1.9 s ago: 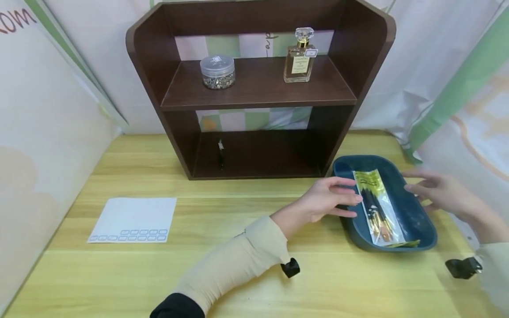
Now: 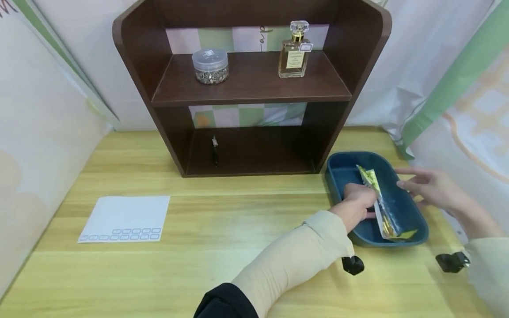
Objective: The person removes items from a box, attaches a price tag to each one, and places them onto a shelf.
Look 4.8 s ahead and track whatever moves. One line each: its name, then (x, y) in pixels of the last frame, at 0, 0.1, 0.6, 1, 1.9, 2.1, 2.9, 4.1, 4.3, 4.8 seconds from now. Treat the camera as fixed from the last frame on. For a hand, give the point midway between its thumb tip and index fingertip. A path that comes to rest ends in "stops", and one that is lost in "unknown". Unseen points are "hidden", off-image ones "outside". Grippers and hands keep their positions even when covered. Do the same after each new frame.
yellow and clear pack of paintbrushes: (383, 207) (383, 207) (383, 205) (383, 204) (386, 196) (376, 195) (336, 201) (260, 224) (255, 226) (251, 230)
left hand: (383, 192) (386, 192) (388, 194) (385, 194) (390, 181) (381, 178) (344, 185) (267, 204) (260, 206) (250, 210)

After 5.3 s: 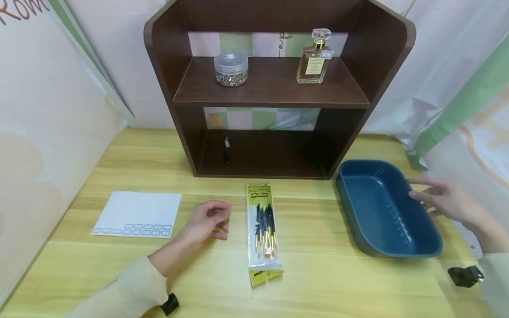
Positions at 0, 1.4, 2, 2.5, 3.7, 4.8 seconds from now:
white sheet of price labels: (138, 214) (138, 214) (138, 214) (137, 216) (153, 214) (166, 211)
left hand: (240, 211) (153, 224) (142, 222) (141, 222) (147, 206) (153, 207)
right hand: (417, 187) (300, 181) (232, 193) (196, 198) (160, 198) (167, 188)

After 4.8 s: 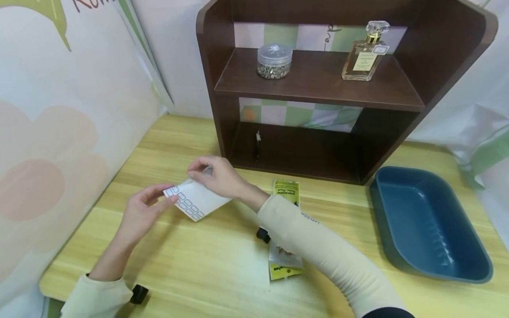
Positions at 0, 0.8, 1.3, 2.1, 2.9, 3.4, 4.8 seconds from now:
white sheet of price labels: (199, 196) (199, 193) (188, 195) (192, 196) (193, 198) (190, 197) (196, 208)
right hand: (201, 174) (213, 163) (195, 185) (198, 192) (200, 194) (201, 194) (195, 194)

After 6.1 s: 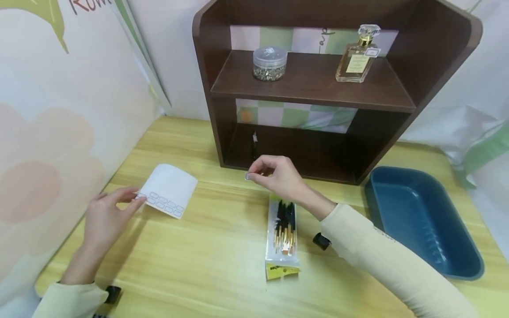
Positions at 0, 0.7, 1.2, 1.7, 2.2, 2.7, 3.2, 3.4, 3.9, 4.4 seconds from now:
white sheet of price labels: (169, 190) (184, 196) (177, 197) stops
small blue-bordered price sticker: (248, 177) (271, 185) (282, 195) (288, 204) (289, 211) stops
left hand: (151, 195) (182, 195) (223, 195) (258, 197) (282, 205) (279, 203) (280, 206) (283, 208) stops
right hand: (259, 177) (282, 186) (293, 195) (300, 205) (302, 211) (302, 212) (302, 212) (302, 213) (301, 212) (313, 190)

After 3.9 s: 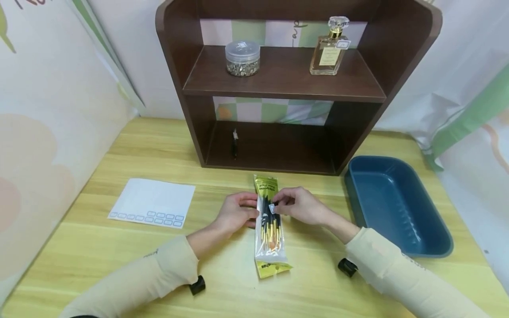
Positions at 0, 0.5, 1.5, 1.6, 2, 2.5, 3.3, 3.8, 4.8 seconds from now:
yellow and clear pack of paintbrushes: (270, 225) (270, 226) (274, 228) (274, 228) (273, 227) (272, 227) (289, 195) (306, 168) hidden
left hand: (270, 206) (270, 205) (274, 207) (274, 207) (274, 205) (279, 205) (297, 174) (316, 149) unknown
right hand: (284, 207) (295, 185) (468, 28) (467, 17) outside (438, 3) (440, 6) (445, 3) unknown

